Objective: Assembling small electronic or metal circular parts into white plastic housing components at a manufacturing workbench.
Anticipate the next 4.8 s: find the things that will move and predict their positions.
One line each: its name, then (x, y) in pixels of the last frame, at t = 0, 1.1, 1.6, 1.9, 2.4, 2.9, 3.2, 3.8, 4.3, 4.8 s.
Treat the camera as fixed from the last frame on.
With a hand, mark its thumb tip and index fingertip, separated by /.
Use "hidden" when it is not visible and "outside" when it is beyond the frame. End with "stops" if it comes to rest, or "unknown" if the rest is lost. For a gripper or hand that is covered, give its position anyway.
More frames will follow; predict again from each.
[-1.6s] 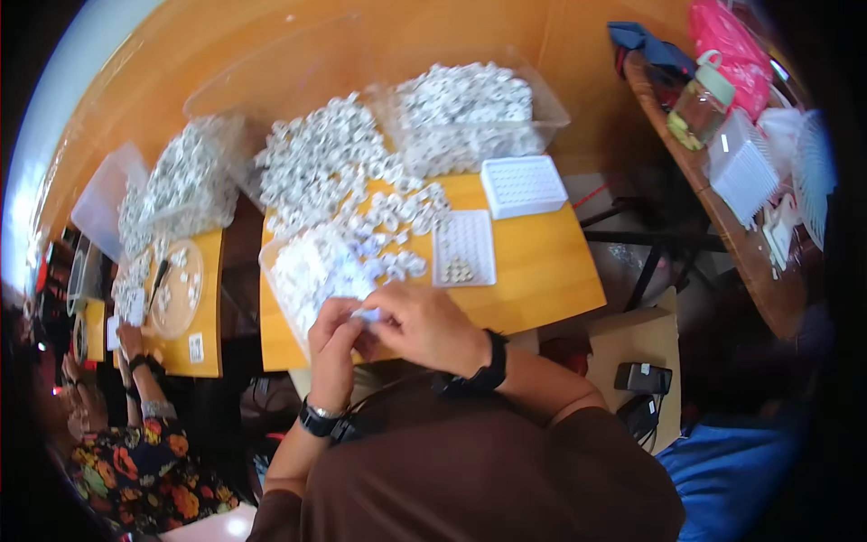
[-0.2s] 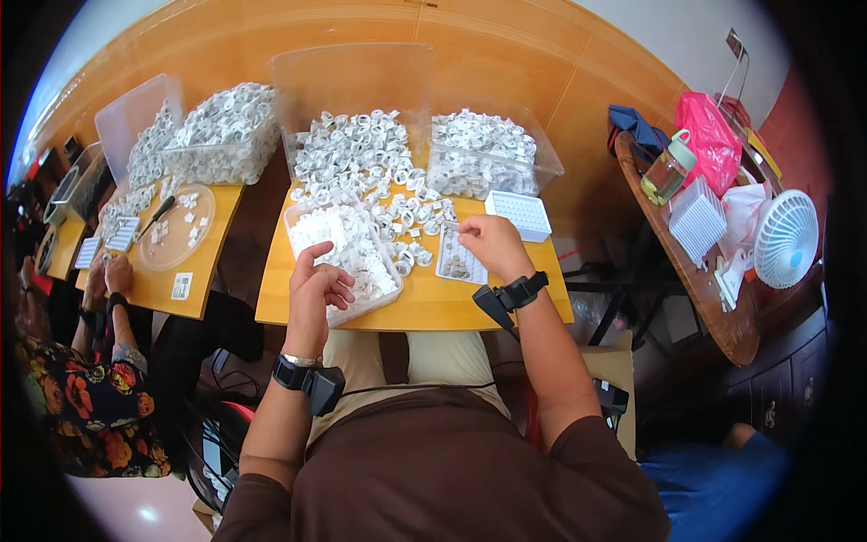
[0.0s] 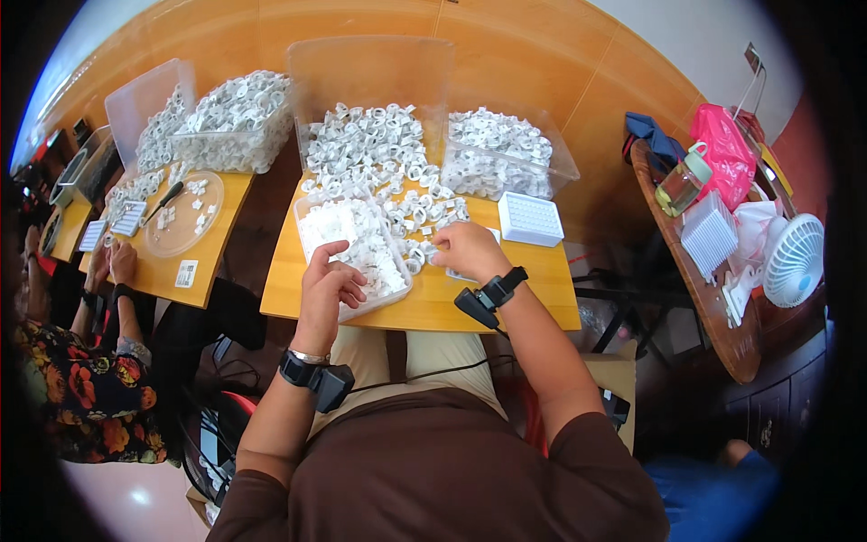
white plastic ring housing: (436, 245) (400, 273) (377, 278) (398, 278) (403, 287) (408, 287) (413, 287) (410, 290) (403, 288) (401, 287)
silver button cell: hidden hidden hidden hidden hidden hidden (454, 261) (413, 293) hidden hidden
left hand: (344, 273)/(347, 247) (379, 265)/(404, 257) (357, 271)/(380, 265) (378, 270)/(402, 268) (385, 276)/(407, 276) (391, 280)/(408, 276) (396, 280)/(411, 279) (403, 290)/(410, 286) (388, 283)/(401, 281) (386, 283)/(398, 281)
right hand: (440, 255)/(441, 247) (409, 260)/(395, 263) (452, 248)/(449, 244) (480, 259)/(480, 256) (470, 260)/(471, 257) (478, 261)/(479, 261) (458, 259)/(456, 255) (419, 293)/(421, 287) (467, 244)/(466, 240) (470, 242)/(468, 239)

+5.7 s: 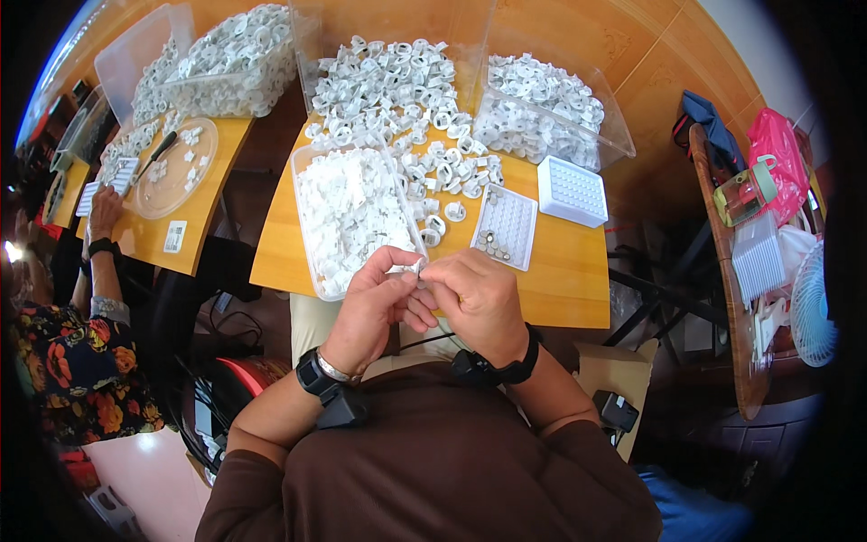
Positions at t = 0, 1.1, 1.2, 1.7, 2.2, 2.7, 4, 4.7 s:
white plastic ring housing: (413, 271) (372, 261) (371, 259) (324, 246) (313, 246) (327, 252) (364, 261) (365, 266)
silver button cell: (420, 275) (378, 261) (377, 260) hidden hidden hidden hidden hidden
left hand: (409, 271)/(420, 265) (354, 261)/(374, 255) (353, 259)/(373, 253) (306, 249)/(326, 236) (293, 249)/(311, 236) (305, 253)/(323, 242) (338, 257)/(363, 253) (348, 262)/(371, 256)
right hand: (438, 277)/(435, 273) (381, 265)/(381, 257) (379, 263)/(379, 254) (397, 237)/(391, 228) (392, 243)/(396, 248) (387, 218)/(392, 219) (383, 253)/(379, 248) (382, 263)/(383, 259)

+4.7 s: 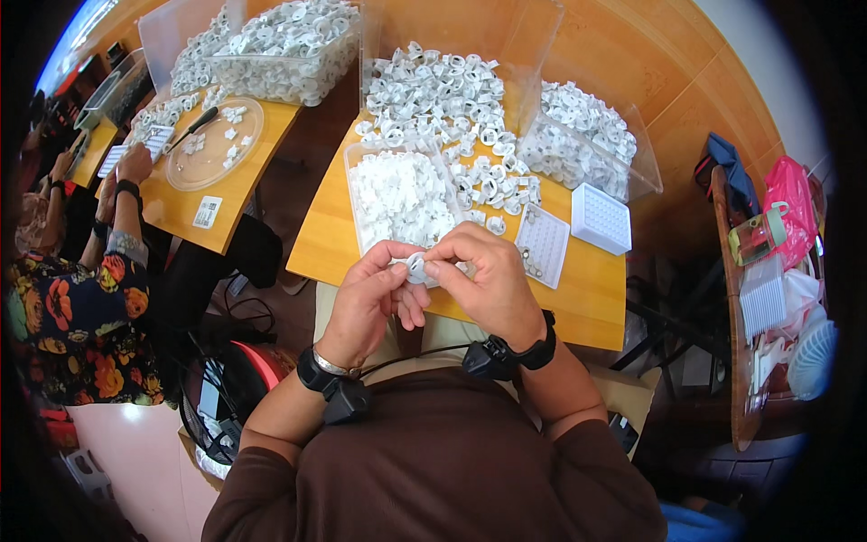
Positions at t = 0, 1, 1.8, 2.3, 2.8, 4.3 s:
left hand: (400, 261)/(420, 258) (402, 263)/(421, 261) (409, 269)/(428, 257) (419, 286)/(431, 252) (413, 283)/(427, 256) (419, 288)/(432, 259)

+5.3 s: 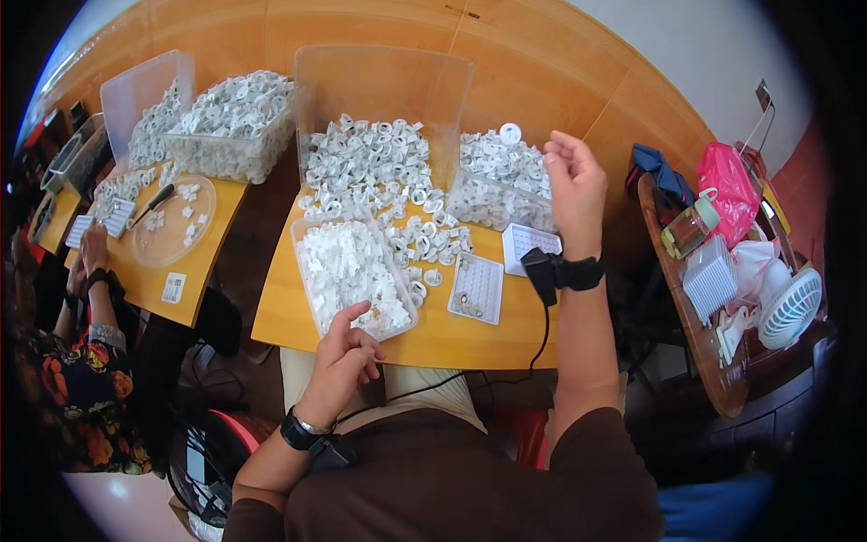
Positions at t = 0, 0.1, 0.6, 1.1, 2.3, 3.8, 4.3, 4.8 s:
white plastic ring housing: hidden hidden hidden (448, 243) (387, 318) (370, 324) (381, 331) (389, 334)
left hand: (365, 353)/(367, 308) (364, 352)/(368, 308) (369, 354)/(375, 316) (378, 352)/(386, 319) (372, 319)/(389, 299) (353, 319)/(370, 315) (361, 327)/(378, 324) (370, 327)/(385, 326)
right hand: (543, 157)/(540, 147) (532, 172)/(529, 162) (450, 258)/(452, 254) (454, 248)/(453, 249) (403, 318)/(401, 320) (478, 294)/(476, 289) (466, 290)/(468, 292) (464, 299)/(466, 290)

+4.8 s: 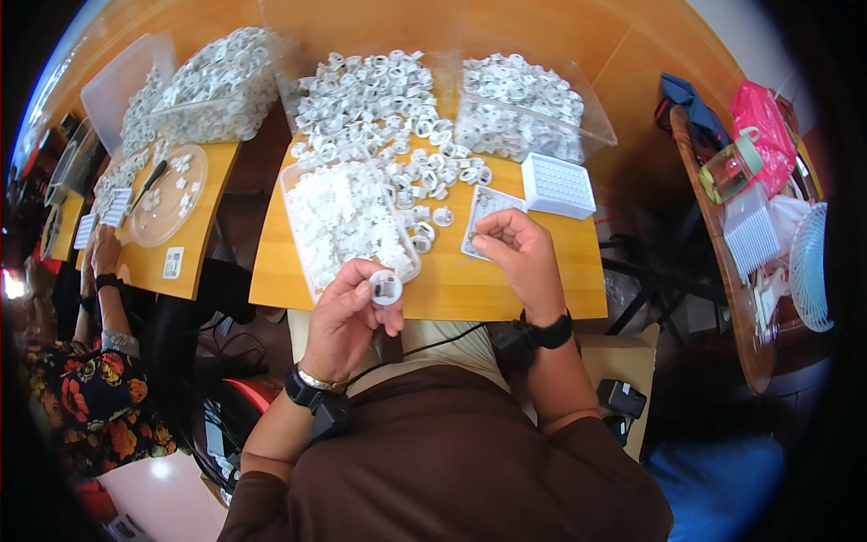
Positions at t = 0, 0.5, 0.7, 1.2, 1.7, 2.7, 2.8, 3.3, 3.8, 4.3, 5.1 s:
white plastic ring housing: (385, 287) (391, 295) (390, 292) (391, 294) (392, 290) (387, 295) (389, 296) (393, 294) (377, 306) (368, 290) (329, 191)
silver button cell: (474, 236) (396, 292) (396, 293) (394, 296) (394, 291) hidden hidden hidden hidden hidden hidden
silver button cell: hidden hidden hidden hidden hidden hidden hidden (479, 224) (397, 290) (403, 275) (372, 227)
left hand: (361, 281)/(382, 277) (377, 292)/(389, 287) (389, 297)/(397, 291) (379, 296)/(391, 292) (378, 290)/(392, 288) (368, 289)/(385, 288) (370, 289)/(386, 288) (373, 290)/(392, 287) (349, 302)/(381, 297) (343, 287)/(366, 278) (328, 195)/(331, 183)
right hand: (476, 240)/(477, 229) (410, 292)/(412, 289) (410, 293)/(412, 290) (398, 297)/(407, 292) (403, 291)/(408, 287) (484, 238)/(483, 237) (485, 237)/(484, 237) (482, 230)/(475, 224) (404, 295)/(391, 285) (410, 277)/(401, 268) (346, 225)/(337, 198)

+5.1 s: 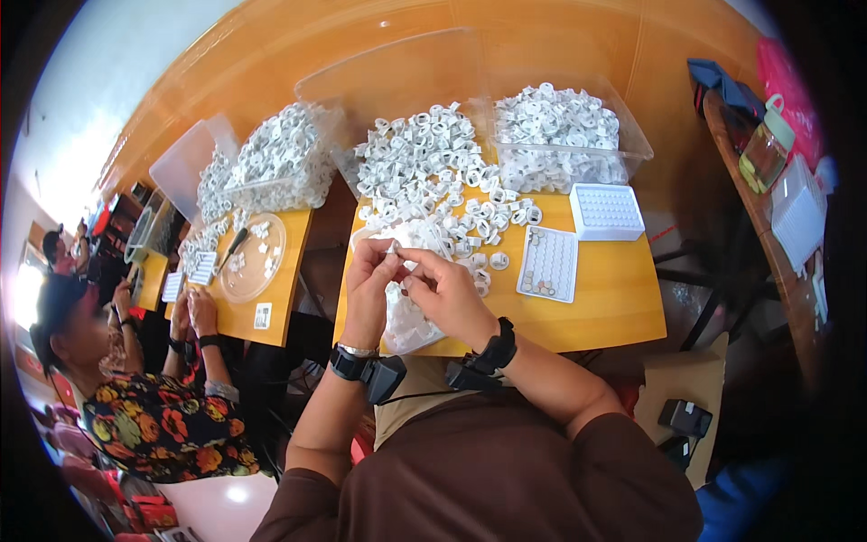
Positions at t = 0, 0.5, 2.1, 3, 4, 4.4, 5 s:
white plastic ring housing: (393, 252) (392, 243) (425, 311) (419, 309) (393, 303) (402, 305) (403, 306)
silver button cell: (433, 280) (417, 257) (428, 312) (424, 307) hidden hidden hidden
left hand: (392, 257)/(394, 245) (383, 245)/(389, 238) (410, 309)/(424, 304) (405, 307)/(418, 303) (376, 301)/(394, 299) (386, 302)/(401, 299) (387, 302)/(403, 300)
right hand: (410, 280)/(401, 257) (424, 262)/(418, 258) (430, 311)/(436, 306) (433, 307)/(431, 302) (462, 243)/(460, 240) (458, 252)/(455, 253) (456, 260)/(457, 258)

